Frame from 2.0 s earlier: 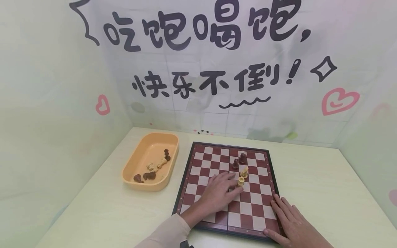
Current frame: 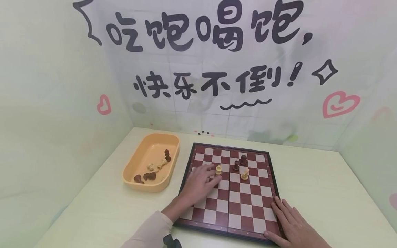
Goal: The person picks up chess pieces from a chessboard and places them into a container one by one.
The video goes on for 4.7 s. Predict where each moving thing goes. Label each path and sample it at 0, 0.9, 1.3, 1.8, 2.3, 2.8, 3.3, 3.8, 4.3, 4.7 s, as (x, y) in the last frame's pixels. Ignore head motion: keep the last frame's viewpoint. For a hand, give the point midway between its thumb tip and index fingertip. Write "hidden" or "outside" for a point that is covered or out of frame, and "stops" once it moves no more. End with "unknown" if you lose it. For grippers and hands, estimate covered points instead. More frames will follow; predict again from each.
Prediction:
cream chess rook: (218, 169) (203, 164) (197, 158) (190, 155) (180, 155) (172, 153) (166, 152) (159, 151) (155, 151) (157, 177)
left hand: (214, 175) (200, 168) (195, 162) (187, 160) (178, 159) (171, 158) (165, 156) (157, 156) (153, 156) (154, 154)

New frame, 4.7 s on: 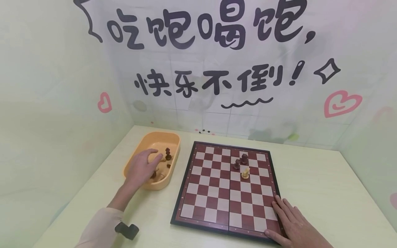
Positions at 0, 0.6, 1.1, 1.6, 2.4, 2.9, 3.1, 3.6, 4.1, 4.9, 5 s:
left hand: (155, 152) (164, 156) (167, 154) (175, 157) (188, 161) (198, 165) (202, 165) (206, 164) (211, 162) (221, 159) (222, 159)

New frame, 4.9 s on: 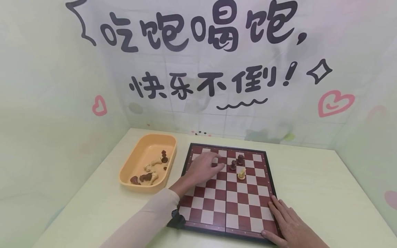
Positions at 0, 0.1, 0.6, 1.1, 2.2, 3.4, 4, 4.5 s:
dark brown chess pawn: (233, 166) (233, 166) (233, 166) (233, 166) (233, 164) (230, 160) (226, 157) (223, 155)
left hand: (217, 160) (218, 160) (223, 163) (225, 162) (229, 164) (226, 162) (221, 162) (218, 162)

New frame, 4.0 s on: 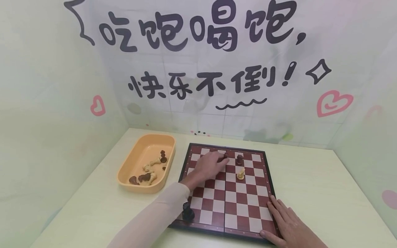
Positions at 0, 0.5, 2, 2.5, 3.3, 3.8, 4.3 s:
dark brown chess pawn: (225, 157) (222, 155) (200, 148) (194, 147) (179, 143) (168, 144) (161, 146)
left hand: (220, 163) (217, 162) (198, 154) (192, 153) (179, 145) (168, 147) (161, 149)

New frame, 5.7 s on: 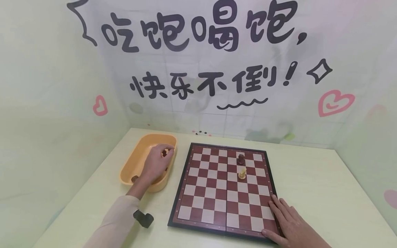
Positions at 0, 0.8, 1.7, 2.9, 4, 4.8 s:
left hand: (169, 150) (181, 147) (195, 150) (218, 160) (233, 172) (239, 173)

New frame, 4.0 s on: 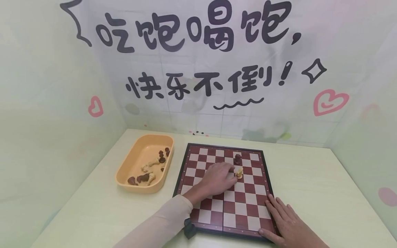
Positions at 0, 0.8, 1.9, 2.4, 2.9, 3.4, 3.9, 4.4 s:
cream chess bishop: (239, 174) (239, 172) (238, 170) (234, 168) (226, 162) (215, 157) (206, 157) (198, 154)
left hand: (230, 172) (236, 173) (235, 174) (231, 174) (222, 168) (211, 162) (202, 162) (193, 159)

